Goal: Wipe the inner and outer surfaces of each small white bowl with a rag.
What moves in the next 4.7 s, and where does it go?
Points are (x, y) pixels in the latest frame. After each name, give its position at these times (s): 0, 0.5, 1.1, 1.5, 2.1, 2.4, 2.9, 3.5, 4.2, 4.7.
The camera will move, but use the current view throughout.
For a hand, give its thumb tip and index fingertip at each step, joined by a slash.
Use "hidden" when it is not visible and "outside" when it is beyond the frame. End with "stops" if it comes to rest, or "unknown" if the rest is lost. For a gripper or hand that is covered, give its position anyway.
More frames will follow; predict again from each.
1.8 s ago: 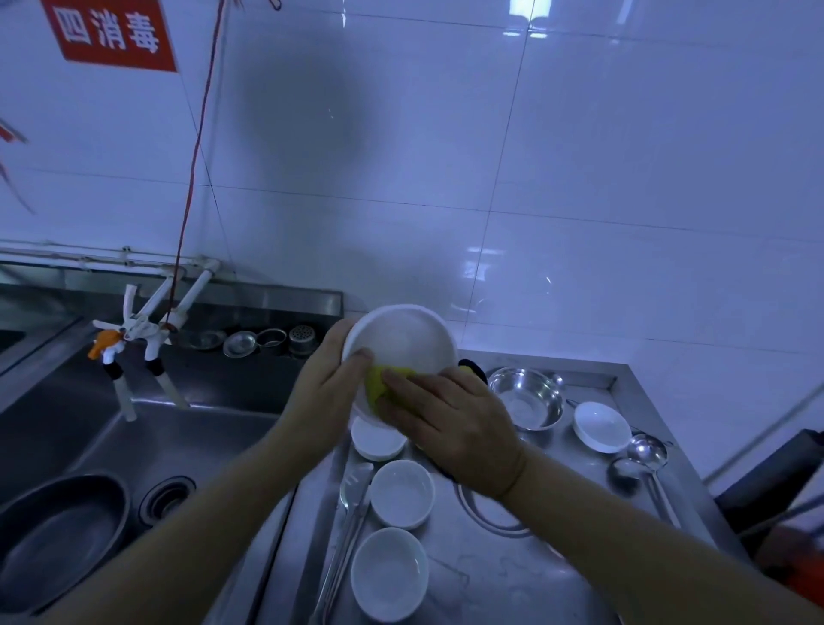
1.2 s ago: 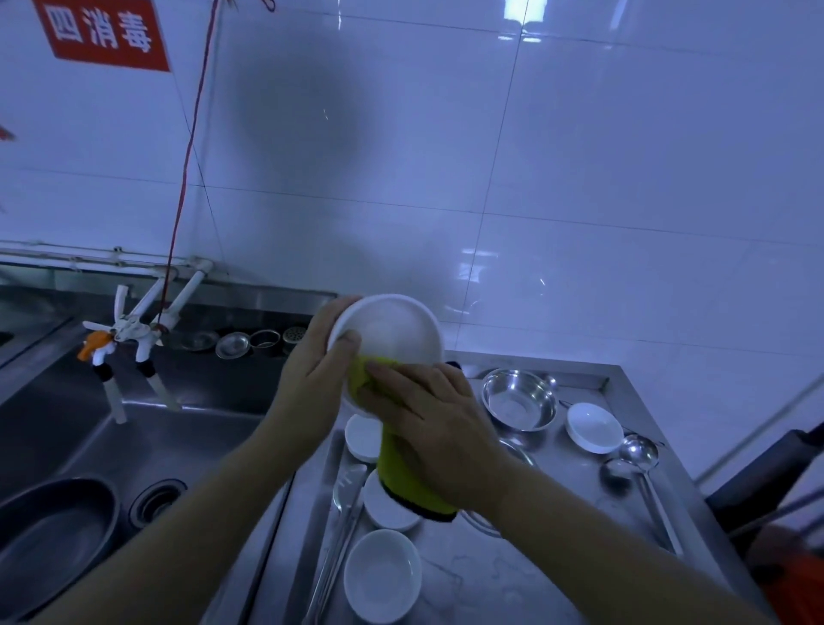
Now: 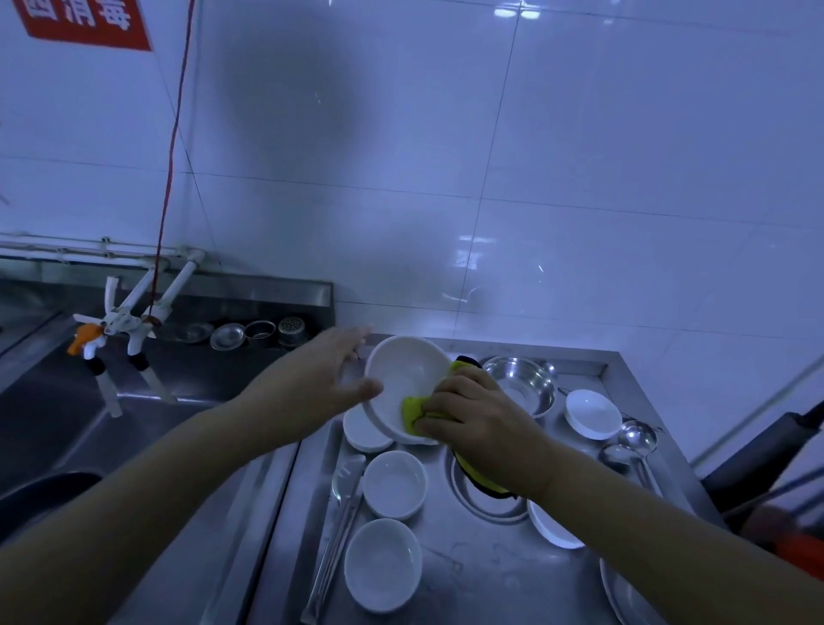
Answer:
yellow-green rag with black trim: (451, 432) (472, 419) (453, 397) (465, 406) (474, 405) (448, 420) (451, 412) (465, 405) (422, 330) (478, 391)
small white bowl: (409, 389) (404, 402) (426, 381) (419, 349) (422, 355) (414, 342) (421, 348) (436, 342) (432, 384) (442, 349)
left hand: (380, 382)/(379, 327) (379, 406)/(384, 409) (417, 375)/(435, 355) (387, 363)/(403, 343) (383, 356)/(407, 337) (389, 350)/(404, 336) (396, 349)/(408, 339) (404, 350)/(422, 340) (423, 366)/(442, 336) (408, 346)/(427, 333)
right hand: (424, 418)/(422, 421) (477, 374)/(461, 355) (441, 351)/(421, 328) (478, 336)/(468, 309) (479, 348)/(461, 328) (455, 342)/(442, 315) (462, 377)/(450, 334) (501, 354)/(493, 312) (439, 343)/(409, 327) (499, 334)/(496, 294)

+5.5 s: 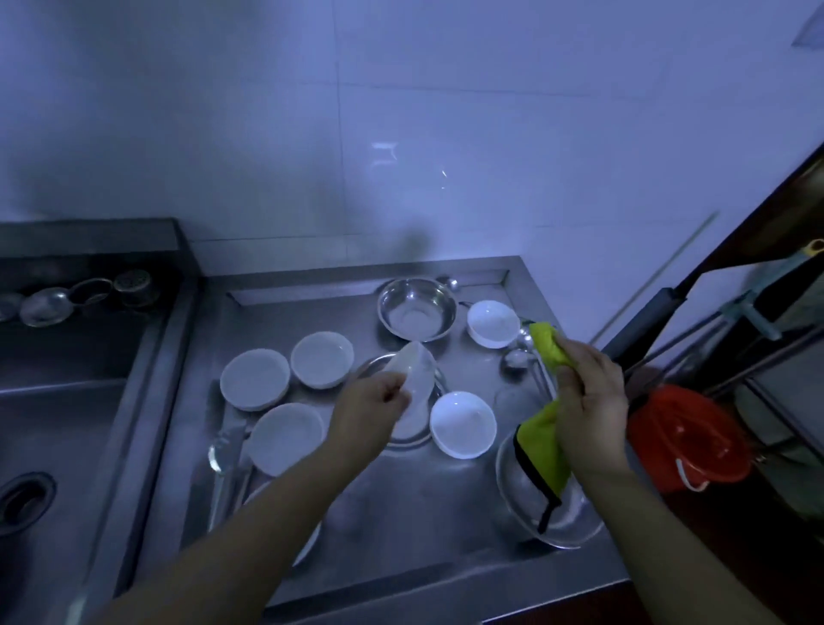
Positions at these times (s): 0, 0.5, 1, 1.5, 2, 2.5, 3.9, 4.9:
yellow-green rag with black trim: (543, 432) (584, 412) (536, 387) (418, 431) (365, 493) (362, 531) (224, 491) (206, 544)
small white bowl: (409, 387) (463, 413) stops
small white bowl: (283, 526) (283, 526) (283, 526) (283, 526) (292, 534) (267, 524) (231, 450) (222, 485)
left hand: (402, 391)/(406, 397) (453, 487)/(464, 462) (461, 449)/(464, 429) (253, 525)/(244, 500) (248, 551)/(243, 543) (257, 555)/(243, 531) (156, 421)/(180, 433) (157, 466)/(186, 431)
right hand: (561, 370)/(554, 337) (590, 363)/(579, 337) (530, 343)/(519, 318) (406, 379)/(391, 356) (364, 431)/(347, 403) (370, 455)/(352, 427) (258, 484)/(242, 482) (245, 529)/(221, 528)

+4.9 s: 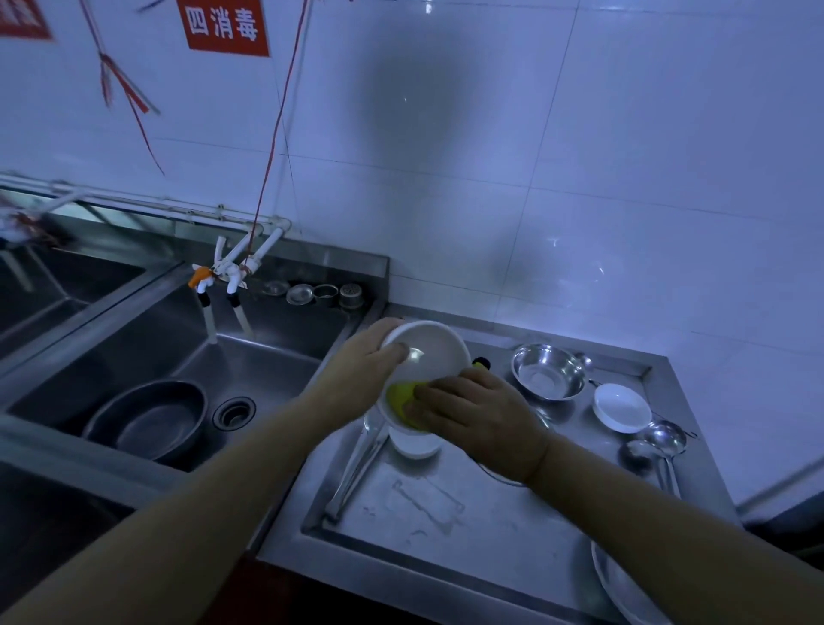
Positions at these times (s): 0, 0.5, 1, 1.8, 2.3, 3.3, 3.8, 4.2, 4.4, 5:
yellow-green rag with black trim: (406, 401) (440, 432) (362, 371) (365, 296) (340, 295) (389, 327) (373, 342) (399, 339) (350, 335) (349, 330)
small white bowl: (422, 374) (429, 342) (388, 291) (364, 296) (367, 289) (391, 312) (392, 320) (392, 291) (389, 291) (380, 285)
left hand: (409, 342)/(423, 333) (399, 320)/(413, 312) (364, 266)/(373, 248) (347, 261)/(367, 256) (353, 255)/(372, 248) (367, 307)/(375, 311) (374, 311)/(388, 304) (360, 286)/(365, 275) (357, 281)/(369, 274) (355, 276)/(363, 266)
right hand: (425, 402)/(414, 397) (416, 377)/(407, 366) (360, 311)/(351, 297) (380, 332)/(369, 303) (347, 335)/(342, 307) (389, 298)/(422, 272) (400, 274)/(394, 259) (426, 288)/(449, 270) (369, 293)/(380, 276) (374, 294)/(373, 272)

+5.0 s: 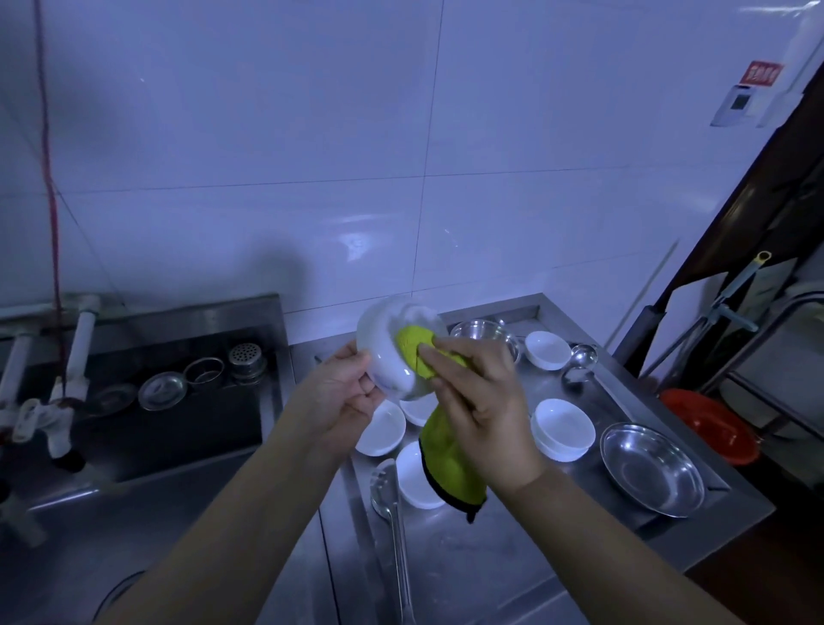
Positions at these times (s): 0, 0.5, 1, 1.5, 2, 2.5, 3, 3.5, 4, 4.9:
yellow-green rag with black trim: (442, 432) (424, 378) (447, 402) (466, 414) (438, 423) (564, 526) (673, 572) (655, 563) (613, 527) (553, 485)
small white bowl: (402, 348) (407, 356) (418, 348) (422, 366) (418, 413) (519, 455) (563, 505) (571, 516) (558, 516) (558, 516)
small white bowl: (420, 475) (420, 475) (420, 475) (420, 475) (420, 475) (420, 475) (420, 475) (420, 475) (420, 475) (440, 471)
left hand: (377, 353)/(389, 336) (400, 364)/(407, 351) (392, 356)/(399, 348) (387, 375)/(400, 358) (402, 411)/(418, 412) (485, 476)/(498, 471) (534, 594)/(547, 571) (540, 602)/(549, 582) (456, 507)/(463, 513) (456, 479)/(431, 470)
right hand: (442, 369)/(429, 342) (430, 371)/(416, 339) (474, 343)/(475, 306) (477, 350)/(462, 323) (432, 379)/(405, 359) (579, 481)/(564, 449) (692, 524)/(681, 499) (668, 514)/(659, 486) (617, 484)/(605, 452) (548, 436)/(533, 416)

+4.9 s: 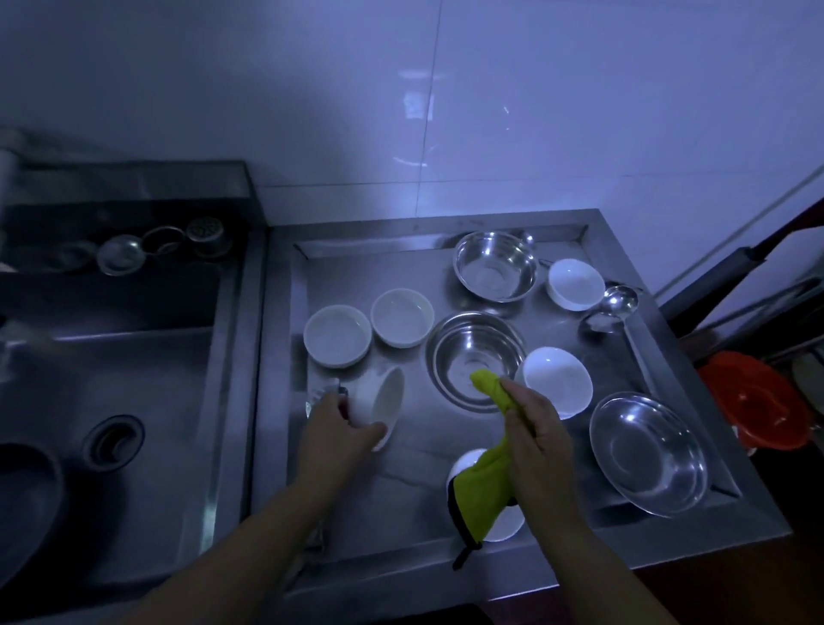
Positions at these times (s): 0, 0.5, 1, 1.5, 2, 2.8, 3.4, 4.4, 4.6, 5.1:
yellow-green rag with black trim: (487, 470) (428, 475) (203, 347) (231, 347) (238, 345) (240, 261) (272, 331) (236, 325) (351, 368) (339, 337)
small white bowl: (377, 408) (327, 384) (270, 309) (250, 312) (253, 304) (231, 171) (234, 191) (231, 303) (288, 282) (288, 299)
left hand: (384, 426)/(358, 410) (330, 423)/(296, 394) (174, 290)/(197, 310) (178, 268)/(216, 250) (196, 261)/(221, 234) (107, 172)/(126, 102) (137, 188)/(133, 124) (159, 253)/(184, 208) (207, 284)/(200, 193) (236, 334)/(244, 338)
right hand: (505, 410)/(493, 381) (434, 404)/(428, 377) (206, 428)/(196, 357) (264, 348)/(250, 343) (265, 339)/(256, 339) (216, 244)/(202, 229) (215, 271)/(195, 249) (263, 328)/(253, 340) (311, 329)/(299, 336) (301, 283)/(316, 197)

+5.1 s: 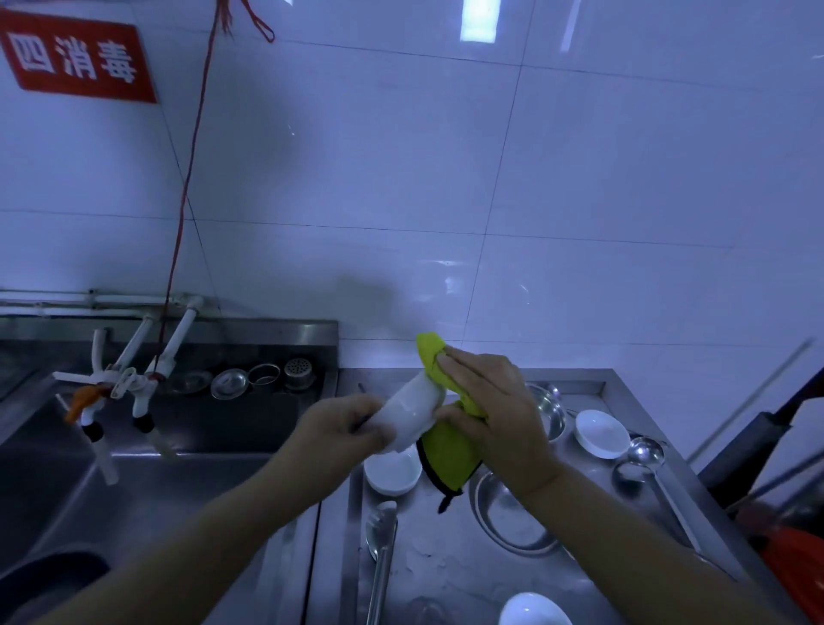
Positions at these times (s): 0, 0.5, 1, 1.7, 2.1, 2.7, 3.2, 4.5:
yellow-green rag with black trim: (449, 432) (440, 451) (452, 441) (471, 444) (415, 389) (443, 379) (532, 451) outside
small white bowl: (407, 412) (412, 413) (397, 366) (407, 366) (415, 353) (451, 365) (482, 409) outside
left hand: (388, 428)/(399, 428) (407, 412)/(430, 390) (364, 386)/(384, 359) (373, 382)/(394, 353) (399, 361)/(413, 348) (415, 376)/(445, 371) (436, 398)/(461, 392) outside
right hand: (432, 398)/(441, 355) (420, 376)/(396, 353) (462, 360)/(465, 323) (472, 361)/(449, 329) (420, 380)/(405, 343) (455, 393)/(435, 368) (541, 372)/(521, 340) (719, 591)/(699, 551)

